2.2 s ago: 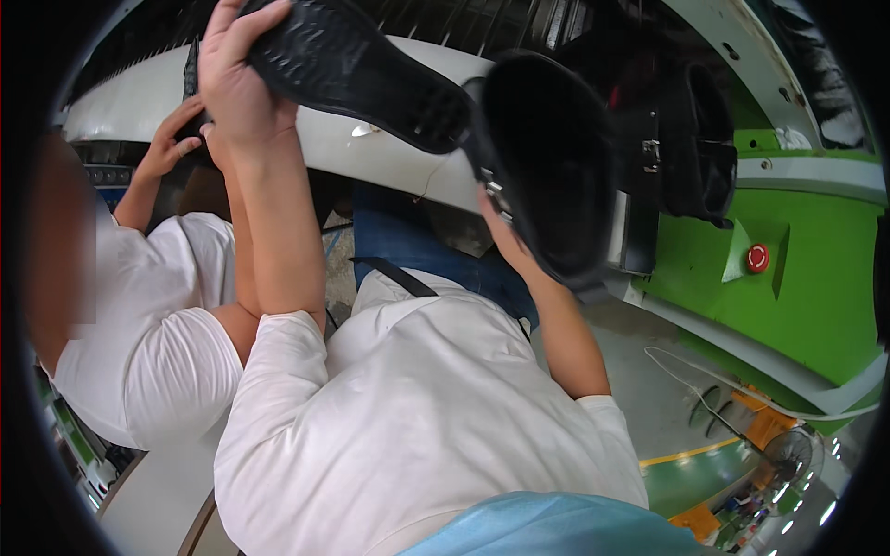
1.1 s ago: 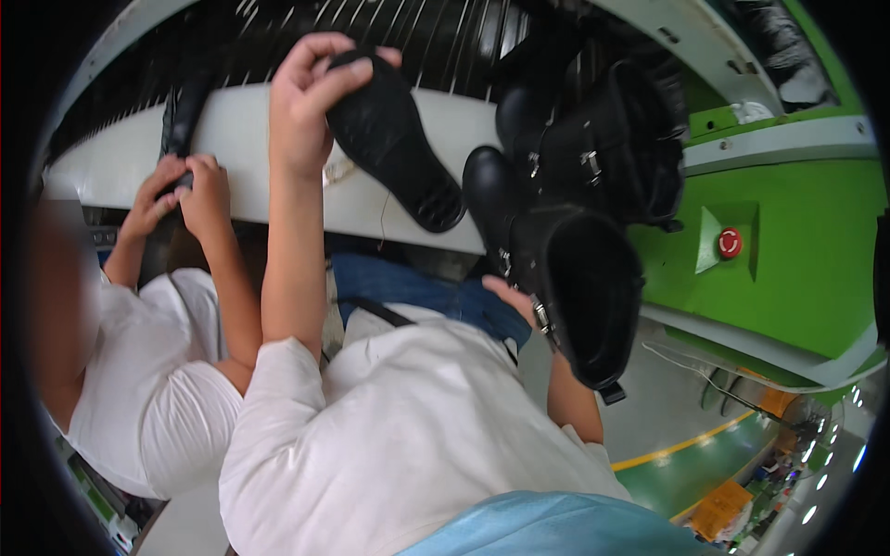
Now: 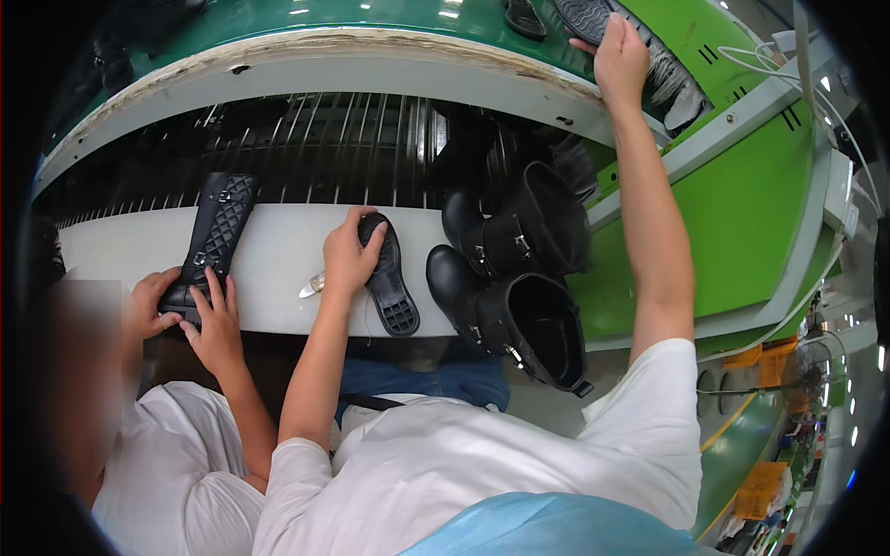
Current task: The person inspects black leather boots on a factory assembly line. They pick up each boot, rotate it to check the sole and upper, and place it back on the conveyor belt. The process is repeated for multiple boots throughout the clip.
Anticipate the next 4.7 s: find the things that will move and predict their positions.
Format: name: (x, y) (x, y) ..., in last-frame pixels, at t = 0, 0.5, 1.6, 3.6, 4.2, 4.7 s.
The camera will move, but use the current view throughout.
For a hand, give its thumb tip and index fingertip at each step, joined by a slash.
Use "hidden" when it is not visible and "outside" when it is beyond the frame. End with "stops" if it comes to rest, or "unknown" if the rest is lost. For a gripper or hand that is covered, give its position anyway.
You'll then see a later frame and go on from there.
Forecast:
black rubber sole: (388, 275) (387, 276) (370, 261) hidden hidden hidden
black rubber sole: (584, 17) (514, 34) hidden hidden hidden hidden
left hand: (385, 224)/(373, 210) (383, 224)/(373, 211) (355, 199)/(349, 187) (447, 170)/(451, 166) (481, 22)/outside (359, 2)/(352, 45)
right hand: (602, 15)/(584, 18) (624, 13)/(596, 11) (551, 79)/(532, 36) (740, 493)/(771, 448) (527, 318)/(514, 319) (515, 338)/(503, 325)

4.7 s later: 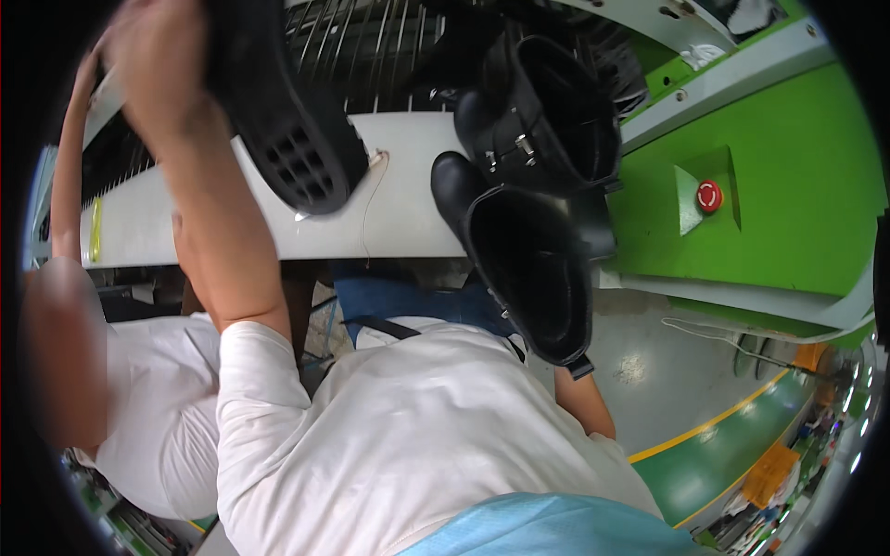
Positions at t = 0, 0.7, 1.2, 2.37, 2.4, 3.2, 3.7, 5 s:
black buckled leather boot: (515, 257) (511, 254) (527, 291) (421, 295) (419, 293) (390, 312) (390, 314) (366, 321)
black rubber sole: (285, 111) (405, 190) (416, 202) (417, 211) (416, 210) (397, 220) (392, 160) (398, 179)
left hand: outside (387, 76)/(394, 110) (408, 97)/(407, 131) (425, 128)/(423, 122) (426, 128)/(424, 121) (398, 142)/(426, 128) (434, 195)/(427, 139) (428, 211)/(425, 158)
right hand: (537, 264)/(526, 246) (518, 257)/(486, 252) (536, 279)/(496, 277) (516, 226)/(447, 215) (522, 227)/(446, 213) (504, 269)/(449, 231) (490, 274)/(438, 226) (487, 283)/(433, 241)

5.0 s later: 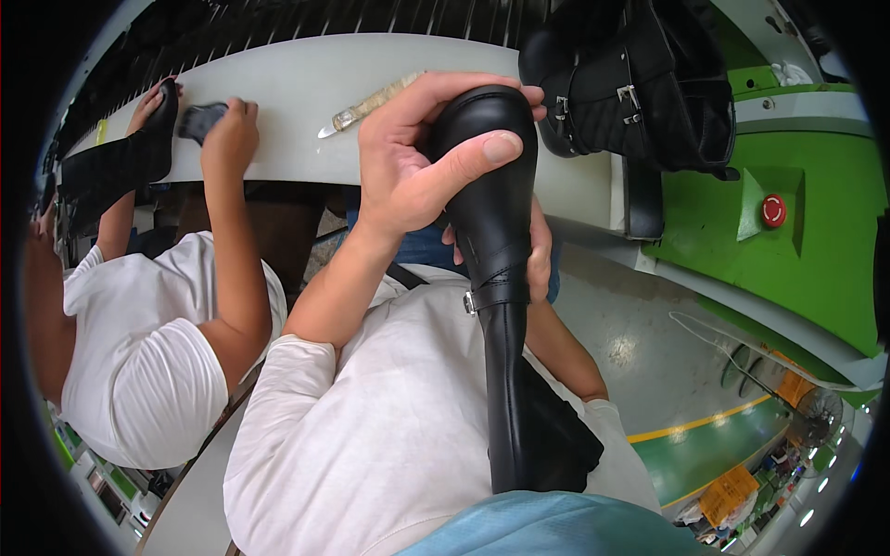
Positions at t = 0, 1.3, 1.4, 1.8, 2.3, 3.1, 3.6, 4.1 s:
black buckled leather boot: (501, 271) (514, 291) (512, 297) (513, 303) (506, 298) (413, 102) (415, 130) (404, 128)
black rubber sole: (473, 95) (485, 140) (489, 150) (485, 160) (458, 159) (448, 199) (410, 212) (412, 202)
left hand: (504, 140)/(508, 80) (439, 194)/(435, 117) (446, 218)/(448, 130) (442, 231)/(449, 140) (423, 212)/(434, 153) (417, 223)/(394, 176) (413, 226)/(386, 184) (417, 219)/(395, 184)
right hand: (546, 240)/(480, 180) (523, 236)/(529, 209) (533, 238)/(527, 220) (531, 249)/(517, 230) (519, 245)/(505, 206) (470, 112)/(492, 106) (437, 219)/(419, 197) (432, 207)/(419, 164)

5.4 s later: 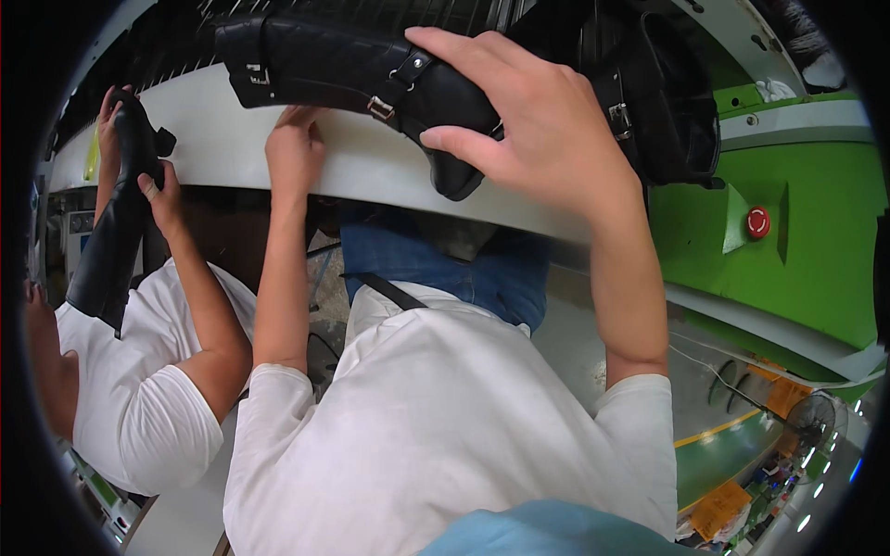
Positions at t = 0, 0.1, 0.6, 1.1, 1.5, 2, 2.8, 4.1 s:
black buckled leather boot: (375, 83) (376, 80) (378, 73) (391, 122) (393, 122) (404, 117) (413, 120) (412, 136)
black rubber sole: (470, 181) (469, 180) (492, 191) (495, 130) (492, 130) (502, 133) (507, 127) (429, 199)
left hand: (313, 126)/(332, 101) (306, 125)/(322, 105) (206, 203)/(210, 182) (387, 160)/(395, 77) (395, 145)/(392, 76) (412, 148)/(412, 74) (432, 146)/(428, 76) (418, 197)/(406, 143)
right hand: (441, 136)/(425, 41) (441, 134)/(423, 42) (472, 152)/(458, 48) (463, 181)/(516, 93) (545, 104)/(506, 92) (527, 94)/(510, 91) (523, 85)/(509, 75) (456, 205)/(463, 176)

